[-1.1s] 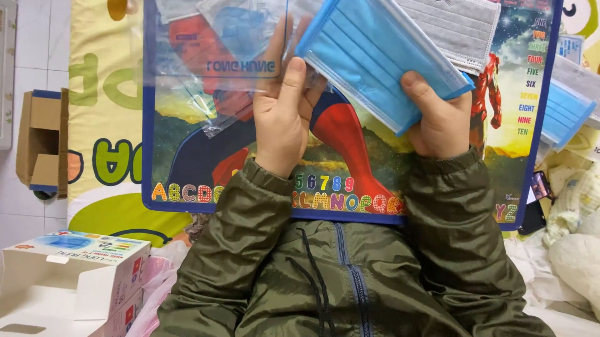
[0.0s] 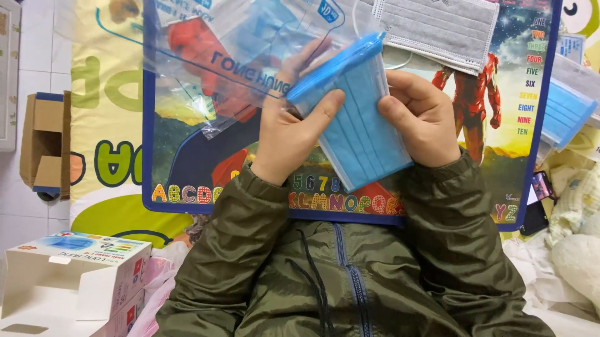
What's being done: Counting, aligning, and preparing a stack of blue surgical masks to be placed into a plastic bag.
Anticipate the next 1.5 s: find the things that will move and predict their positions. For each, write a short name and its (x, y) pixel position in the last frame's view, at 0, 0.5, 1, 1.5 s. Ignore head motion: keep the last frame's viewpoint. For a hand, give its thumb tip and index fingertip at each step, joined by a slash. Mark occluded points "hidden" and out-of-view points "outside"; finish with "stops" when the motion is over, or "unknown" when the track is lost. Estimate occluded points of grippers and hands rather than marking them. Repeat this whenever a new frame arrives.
stack of blue surgical masks: (354, 112) (351, 112) (311, 82) (316, 67)
clear plastic bag with blue lettering: (248, 49) (284, 40) (265, 44) (298, 54)
left hand: (340, 102)/(319, 42) (351, 112)/(337, 58) (326, 97)/(308, 67) (325, 77)/(308, 55)
right hand: (384, 107)/(379, 76) (381, 102)/(390, 78) (358, 123)/(357, 111) (367, 112)/(367, 99)

